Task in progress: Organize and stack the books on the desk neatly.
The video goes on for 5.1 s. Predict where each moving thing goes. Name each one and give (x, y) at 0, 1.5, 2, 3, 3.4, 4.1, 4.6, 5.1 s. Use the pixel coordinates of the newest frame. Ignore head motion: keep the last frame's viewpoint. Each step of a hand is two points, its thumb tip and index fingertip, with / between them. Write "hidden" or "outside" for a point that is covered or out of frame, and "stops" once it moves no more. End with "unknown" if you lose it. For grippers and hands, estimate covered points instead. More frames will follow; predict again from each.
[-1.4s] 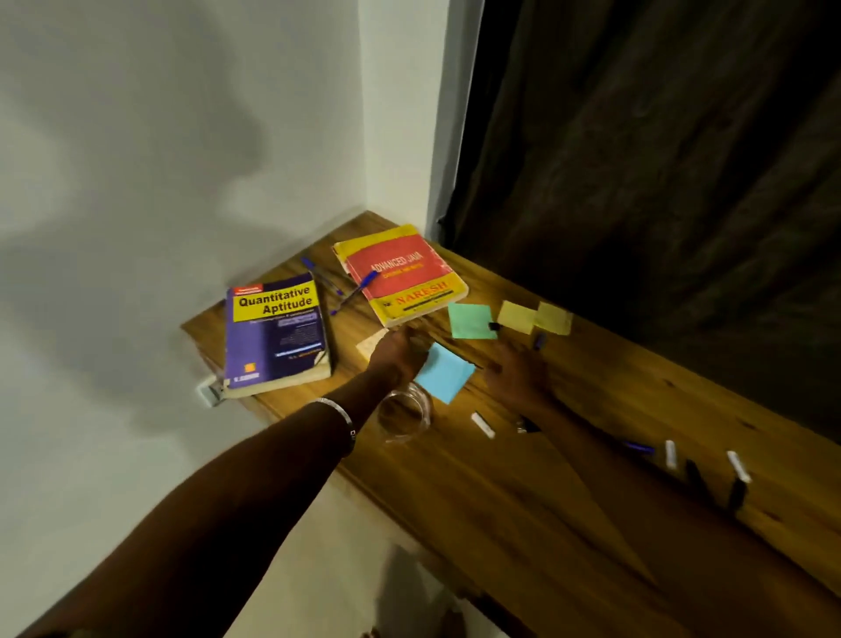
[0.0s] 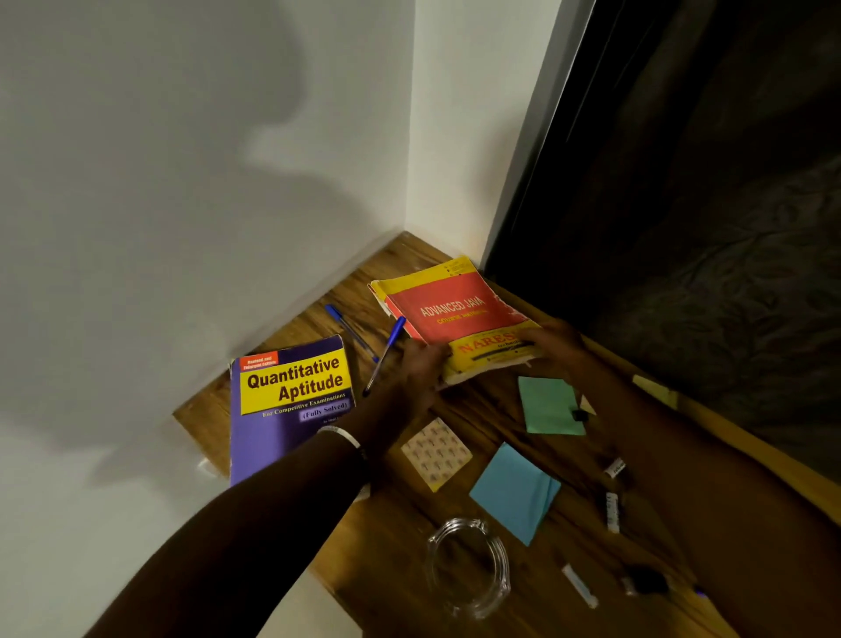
red and yellow Advanced Java book: (455, 317) (489, 321) (502, 336) outside outside outside outside outside
left hand: (450, 346)/(444, 338) (440, 349)/(437, 318) (434, 359)/(442, 323) outside/(760, 624) outside outside outside (562, 591)/(547, 544)
right hand: (515, 336)/(517, 333) (522, 380)/(533, 343) (520, 393)/(540, 369) outside outside outside outside outside/(696, 609)

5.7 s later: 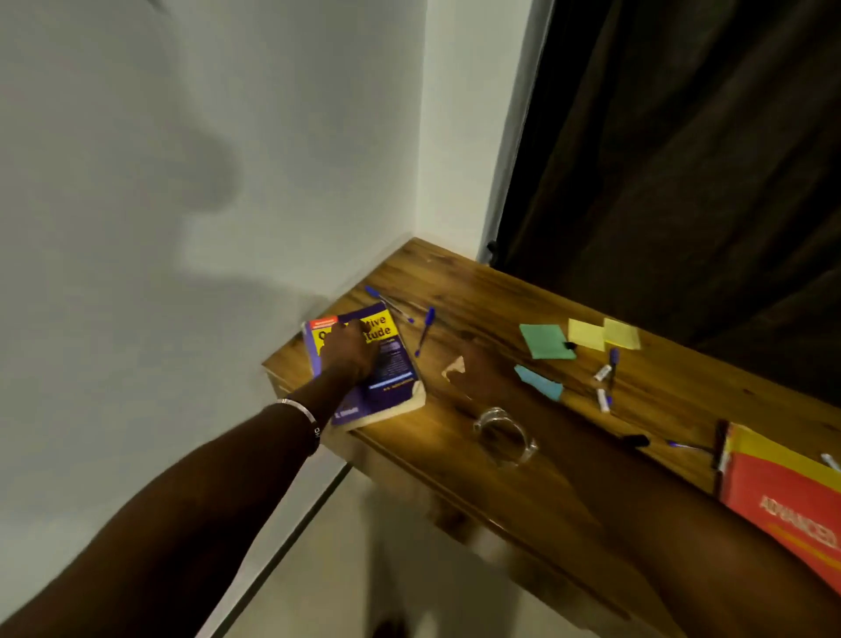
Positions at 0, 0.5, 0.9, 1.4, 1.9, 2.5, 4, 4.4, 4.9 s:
purple Quantitative Aptitude book: (365, 366) (365, 366) (367, 363) (380, 334) (506, 348) (747, 469) (827, 553) (835, 566) outside
left hand: (377, 342)/(364, 331) (338, 358)/(331, 365) (349, 360)/(349, 360) (351, 330)/(355, 332) (471, 350)/(480, 346) (716, 464)/(704, 450) (753, 532)/(741, 509) (756, 535)/(746, 515) (812, 526)/(798, 499)
right hand: (446, 374)/(455, 339) (388, 378)/(397, 370) (387, 381)/(397, 372) (406, 346)/(409, 339) (538, 369)/(534, 357) (809, 533)/(799, 506) outside outside outside

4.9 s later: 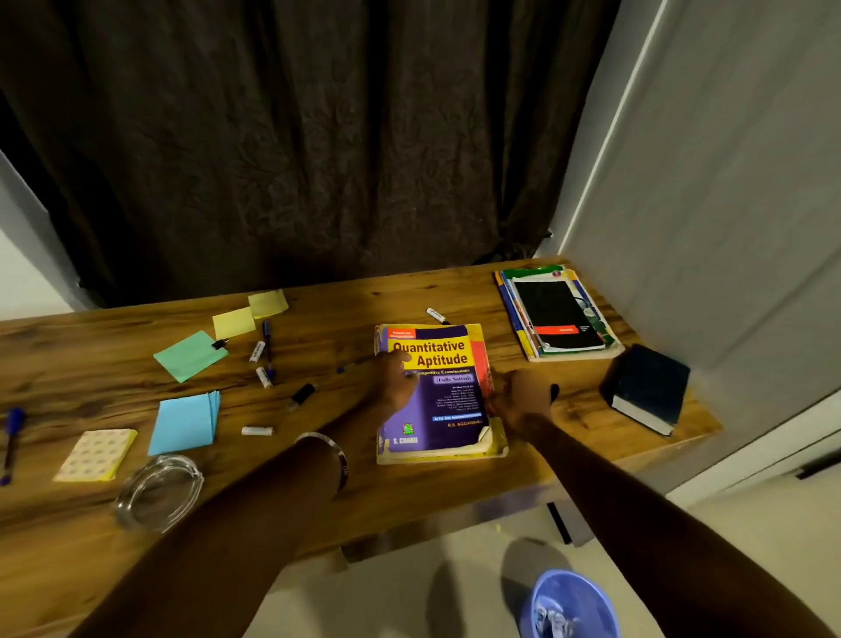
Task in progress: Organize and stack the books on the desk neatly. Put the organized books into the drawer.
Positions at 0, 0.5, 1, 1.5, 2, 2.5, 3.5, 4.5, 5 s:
small thick dark blue book: (649, 387) (649, 387) (643, 388) (641, 393) (600, 374) (497, 370) (420, 392) stops
left hand: (415, 374)/(406, 359) (554, 371)/(547, 358) (647, 382)/(620, 382) (634, 391)/(630, 388) (588, 372)/(595, 374) (477, 377)/(480, 373) (400, 412)/(398, 405) (444, 490)/(461, 506) (430, 530)/(462, 526)
right hand: (491, 391)/(499, 386) (615, 386)/(616, 379) (673, 397)/(676, 406) (663, 404)/(661, 407) (614, 386)/(612, 389) (506, 384)/(507, 379) (430, 406)/(439, 393) (517, 487)/(528, 498) (560, 487)/(540, 505)

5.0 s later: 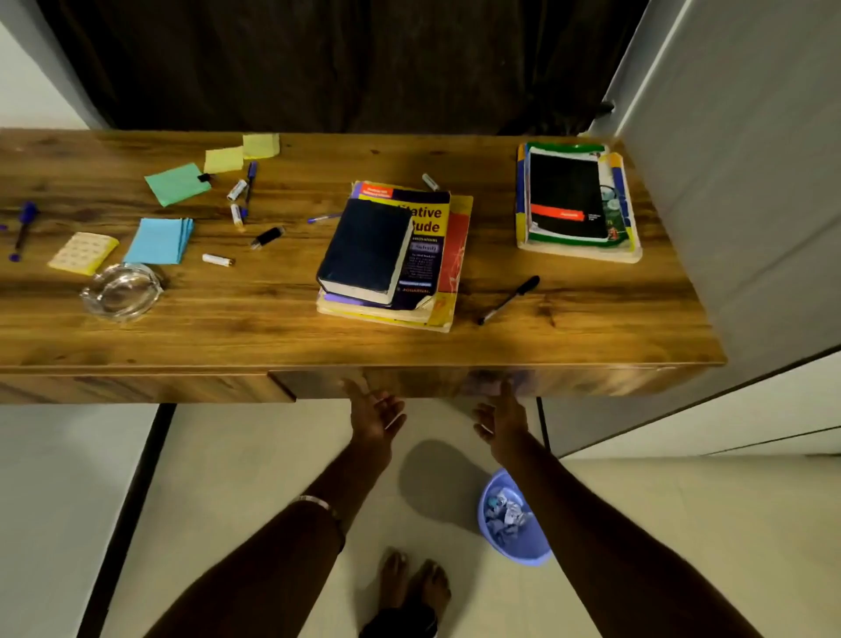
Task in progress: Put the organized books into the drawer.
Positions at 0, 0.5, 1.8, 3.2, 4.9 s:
wooden desk drawer: (480, 383) (480, 389) (478, 411) (476, 454) (471, 466)
left hand: (349, 380)/(391, 388) (341, 387)/(397, 388) (340, 477)/(397, 456) outside (307, 264)/(309, 279)
right hand: (503, 379)/(482, 392) (525, 383)/(482, 384) (544, 469)/(482, 462) (548, 634)/(543, 623) (441, 297)/(451, 299)

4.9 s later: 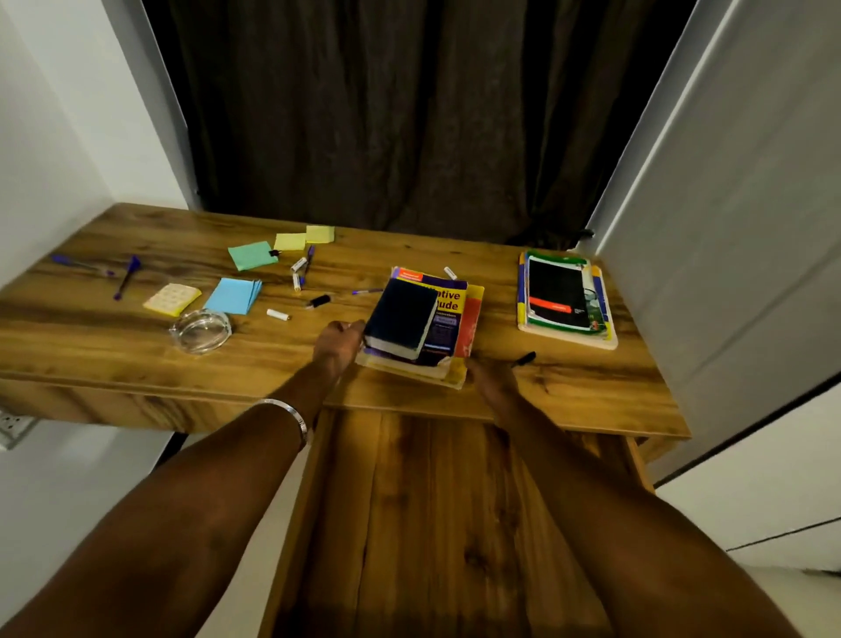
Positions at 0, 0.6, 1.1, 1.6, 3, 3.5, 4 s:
red and yellow Advanced Java book: (468, 329) (469, 326) (471, 324) (468, 323) (463, 456) (459, 488) (449, 500)
purple Quantitative Aptitude book: (444, 324) (445, 323) (450, 323) (447, 325) (437, 458) (435, 493) (427, 502)
small thick dark blue book: (401, 317) (402, 316) (406, 316) (403, 318) (383, 517) (379, 564) (370, 553)
left hand: (363, 319)/(359, 331) (390, 302)/(381, 321) (401, 315)/(398, 323) (398, 319)/(392, 330) (376, 536)/(369, 516) (369, 578)/(364, 553) (366, 562)/(359, 547)
right hand: (460, 354)/(467, 358) (440, 321)/(449, 340) (429, 326)/(455, 338) (419, 335)/(444, 337) (418, 544)/(439, 513) (416, 587)/(451, 540) (402, 572)/(430, 538)

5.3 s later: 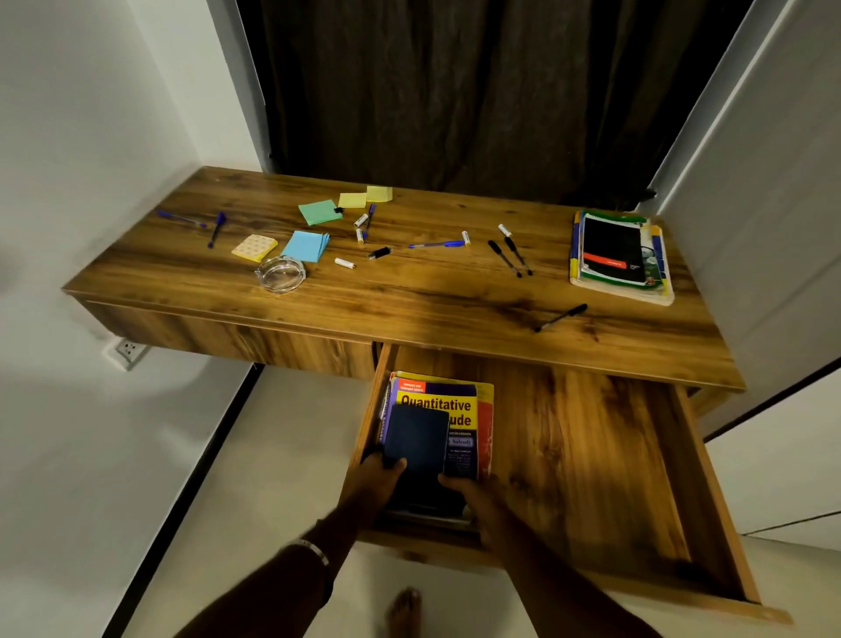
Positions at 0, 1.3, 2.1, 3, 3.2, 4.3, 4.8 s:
purple Quantitative Aptitude book: (460, 441) (426, 455) stops
small thick dark blue book: (415, 454) (436, 468) stops
stack of notebooks with black cover on top: (619, 255) (619, 255) (620, 253) (619, 254) (620, 251) (641, 299) (646, 398)
left hand: (404, 459)/(398, 454) (554, 331)/(535, 323) (608, 246)/(594, 255) (609, 254)/(600, 253) (608, 254)/(597, 248) (631, 328)/(603, 313) (640, 466)/(607, 435)
right hand: (439, 478)/(456, 466) (583, 352)/(597, 344) (632, 287)/(645, 287) (641, 268)/(658, 269) (639, 269)/(651, 269) (677, 339)/(694, 332) (703, 477)/(723, 453)

